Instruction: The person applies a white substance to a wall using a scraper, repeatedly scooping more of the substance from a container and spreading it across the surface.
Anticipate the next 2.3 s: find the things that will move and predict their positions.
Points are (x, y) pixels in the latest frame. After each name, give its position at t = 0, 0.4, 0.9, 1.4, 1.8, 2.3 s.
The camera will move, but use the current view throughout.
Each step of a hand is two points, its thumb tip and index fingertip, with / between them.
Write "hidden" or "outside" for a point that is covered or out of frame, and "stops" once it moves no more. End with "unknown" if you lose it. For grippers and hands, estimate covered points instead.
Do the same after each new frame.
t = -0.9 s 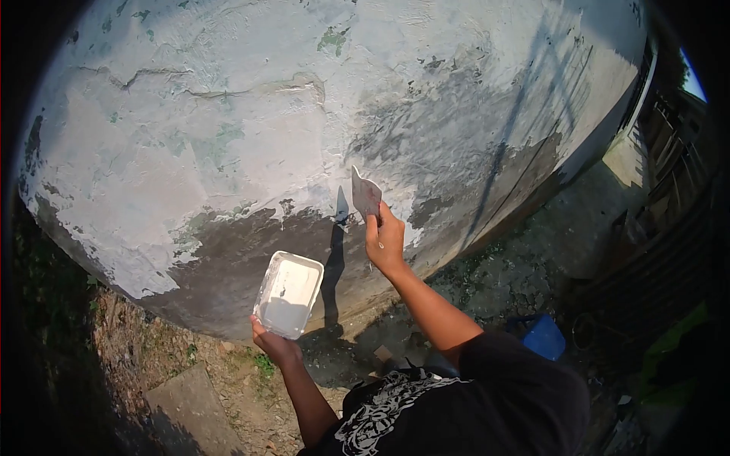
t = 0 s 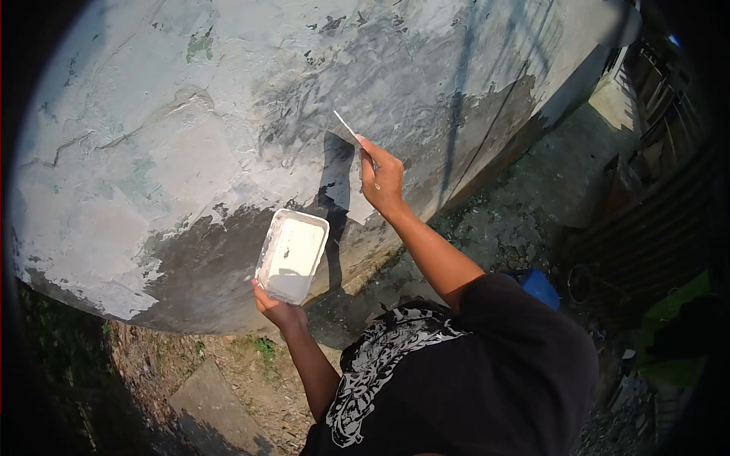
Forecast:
white rectangular plastic container: (292, 256) (330, 246) (350, 254) (403, 197) (410, 162) (405, 161)
pink plaster-covered scraper: (350, 130) (387, 119) (362, 190) (464, 125) (466, 137) (448, 157)
left hand: (249, 282)/(263, 267) (287, 271)/(300, 257) (314, 286)/(323, 273) (368, 220)/(376, 213) (375, 182)/(386, 177) (376, 180)/(388, 176)
right hand: (366, 155)/(361, 139) (388, 144)/(387, 123) (375, 195)/(370, 191) (472, 128)/(469, 125) (475, 138)/(473, 136) (457, 160)/(453, 154)

